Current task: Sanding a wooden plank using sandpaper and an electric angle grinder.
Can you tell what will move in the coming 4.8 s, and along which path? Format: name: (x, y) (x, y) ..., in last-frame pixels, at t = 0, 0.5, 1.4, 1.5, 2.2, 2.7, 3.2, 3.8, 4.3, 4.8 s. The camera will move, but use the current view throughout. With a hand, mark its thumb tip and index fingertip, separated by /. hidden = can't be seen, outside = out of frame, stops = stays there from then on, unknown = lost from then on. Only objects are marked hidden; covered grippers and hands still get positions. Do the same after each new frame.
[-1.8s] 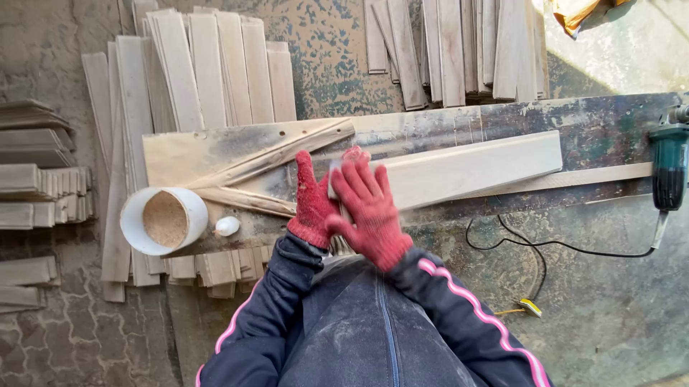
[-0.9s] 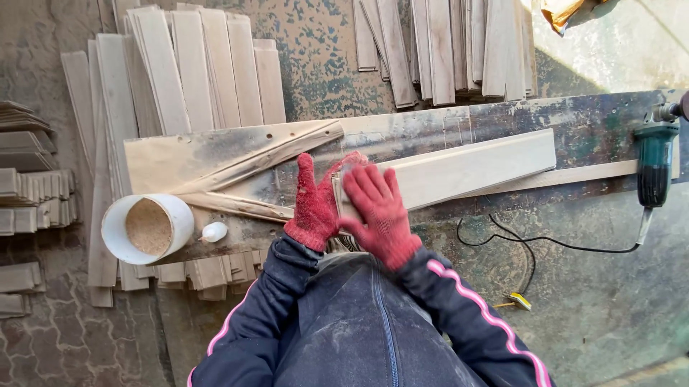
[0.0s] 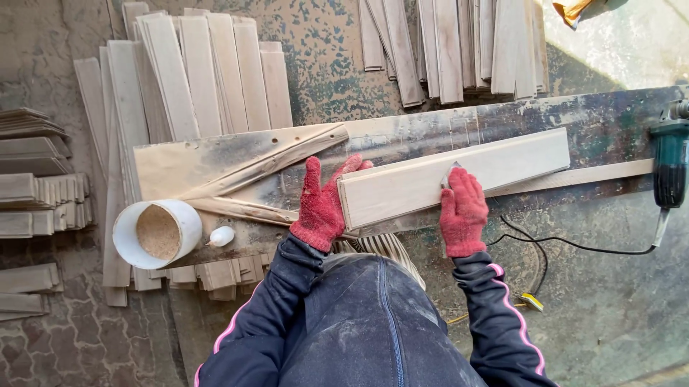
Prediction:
small piece of sandpaper: (453, 176) (369, 185) (360, 191) (350, 181) (350, 171) (360, 192) (376, 189) (393, 185) (385, 186) (379, 196)
right hand: (438, 191)/(446, 171) (358, 214)/(361, 185) (350, 209)/(345, 189) (347, 200)/(342, 181) (347, 189)/(343, 170) (353, 206)/(347, 189) (398, 207)/(398, 202) (375, 215)/(381, 188) (358, 224)/(373, 186) (366, 233)/(372, 201)

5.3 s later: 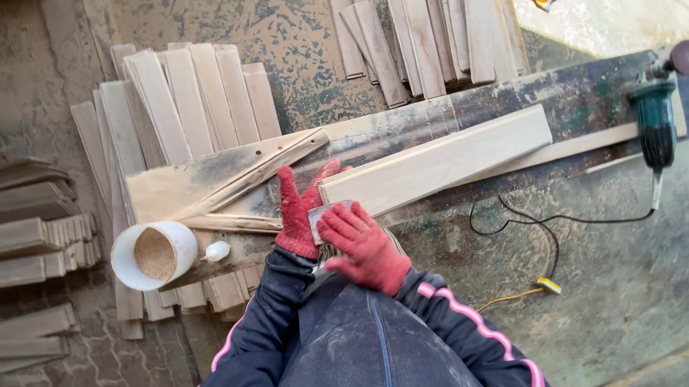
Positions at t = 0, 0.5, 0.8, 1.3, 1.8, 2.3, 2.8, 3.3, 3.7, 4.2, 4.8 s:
bundle of pale wooden planks: (437, 164) (433, 160) (433, 163) (430, 163) (435, 161) (408, 165) (399, 164) (394, 166) (399, 164) (397, 173) (387, 172)
small piece of sandpaper: (326, 220) (349, 210) (334, 210) (344, 200) (352, 190) (360, 182) (385, 184) (404, 170) (360, 177) (291, 186) (300, 203)
left hand: (281, 165)/(335, 160) (270, 168)/(327, 160) (273, 169)/(330, 161) (289, 170)/(327, 168) (327, 186)/(326, 160) (313, 182)/(293, 178) (301, 181)/(282, 181) (291, 181)/(277, 185) (234, 182)/(282, 162) (229, 196)/(282, 174) (216, 205)/(267, 171)
right hand: (325, 268)/(324, 220) (348, 248)/(343, 215) (333, 262)/(326, 223) (348, 219)/(346, 182) (368, 207)/(365, 168) (363, 208)/(368, 174) (379, 219)/(383, 177) (397, 200)/(398, 170) (325, 217)/(324, 175) (285, 250)/(278, 198) (305, 258)/(298, 213)

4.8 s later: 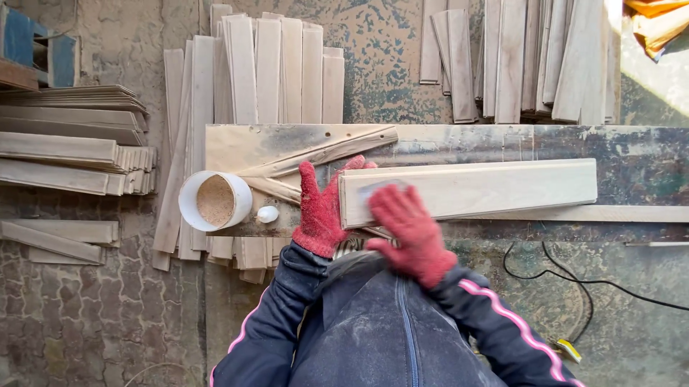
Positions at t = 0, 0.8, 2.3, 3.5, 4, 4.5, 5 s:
bundle of pale wooden planks: (468, 190) (476, 196) (447, 185) (439, 185) (443, 184) (434, 179) (430, 185)
small piece of sandpaper: (374, 196) (403, 184) (499, 183) (503, 187) (511, 171) (476, 177) (427, 196)
left hand: (298, 174)/(347, 156) (347, 174)/(362, 164) (352, 188)/(328, 182) (346, 186)/(326, 182) stops
right hand: (363, 249)/(369, 204) (399, 221)/(404, 188) (475, 207)/(483, 185) (474, 206)/(490, 184) (498, 175)/(505, 177) (462, 182)/(464, 193) (421, 200)/(423, 208)

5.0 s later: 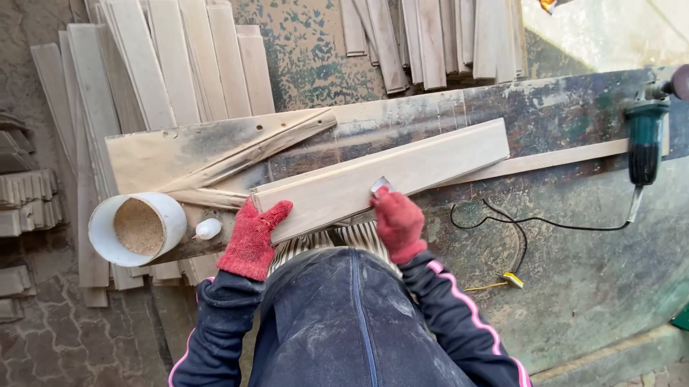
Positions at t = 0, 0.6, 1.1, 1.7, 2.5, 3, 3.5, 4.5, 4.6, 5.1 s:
bundle of pale wooden planks: (382, 178) (393, 171) (385, 174) (368, 190) (392, 185) (387, 182) (416, 180) (366, 192) (383, 182) (381, 176)
small piece of sandpaper: (381, 187) (339, 188) (430, 170) (571, 107) (522, 147) (449, 160) (399, 168) (457, 144) (481, 135) (512, 139)
left hand: (291, 201)/(276, 193) (304, 190)/(271, 184) (289, 207)/(266, 201) (278, 226)/(256, 221) (291, 232)/(277, 223) (286, 222)/(258, 218) (270, 198)/(266, 196) (241, 221)/(225, 232) (262, 210)/(242, 222) (271, 201)/(243, 211)
right hand: (376, 192)/(380, 199) (339, 228)/(334, 191) (370, 214)/(372, 184) (430, 190)/(422, 160) (385, 235)/(364, 200) (365, 230)/(358, 188) (361, 234)/(353, 192) (419, 182)/(418, 157) (448, 166)/(453, 142) (410, 205)/(402, 176)

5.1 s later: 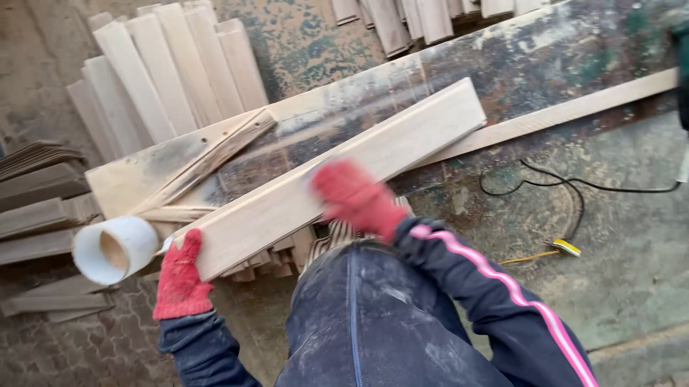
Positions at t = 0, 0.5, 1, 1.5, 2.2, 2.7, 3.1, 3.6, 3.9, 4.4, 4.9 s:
bundle of pale wooden planks: (334, 178) (320, 179) (320, 185) (323, 186) hidden hidden hidden (674, 179) outside outside (687, 90)
small piece of sandpaper: (320, 174) (390, 164) (427, 143) (366, 173) outside stops
left hand: (198, 229)/(189, 236) (176, 239)/(176, 237) (177, 238)/(181, 236) (192, 246)/(190, 243) unknown
right hand: (329, 221)/(320, 189) (378, 189)/(375, 168) (405, 165)/(409, 155) (348, 197)/(336, 177) (443, 174)/(464, 159) (423, 195)/(421, 184) (484, 196)/(471, 192) (620, 207)/(606, 192) (634, 187)/(615, 184) (661, 142)/(647, 145) (616, 123)/(609, 119)

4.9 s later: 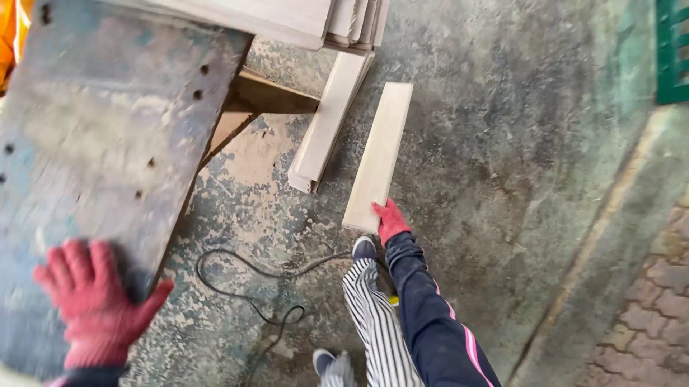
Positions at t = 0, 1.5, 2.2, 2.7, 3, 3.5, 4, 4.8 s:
bundle of pale wooden planks: (379, 157) (338, 203) (338, 203) hidden hidden hidden hidden hidden
bundle of light grooved planks: (237, 15) (237, 15) (227, 95) (201, 231) (242, 248) (251, 214) (242, 302) (233, 353)
stack of pale greyish planks: hidden hidden hidden (159, 312) (159, 312) (161, 352) outside outside
stack of brownish planks: hidden (173, 99) (173, 99) (173, 99) (229, 107) (210, 128) (192, 249) (198, 310)
left hand: (172, 277)/(108, 252) (188, 328)/(140, 292) (245, 316)/(192, 288) (296, 195)/(286, 208) (320, 243)/(303, 230) (326, 209)/(318, 204) (309, 286)/(303, 279) (308, 376)/(294, 348)
right hand: (375, 207)/(373, 194) (432, 185)/(438, 185) (321, 151)/(303, 73) (315, 243)/(296, 181) (333, 76)/(357, 67) (318, 112)/(350, 95) (301, 206)/(327, 179) (296, 259)/(289, 232)

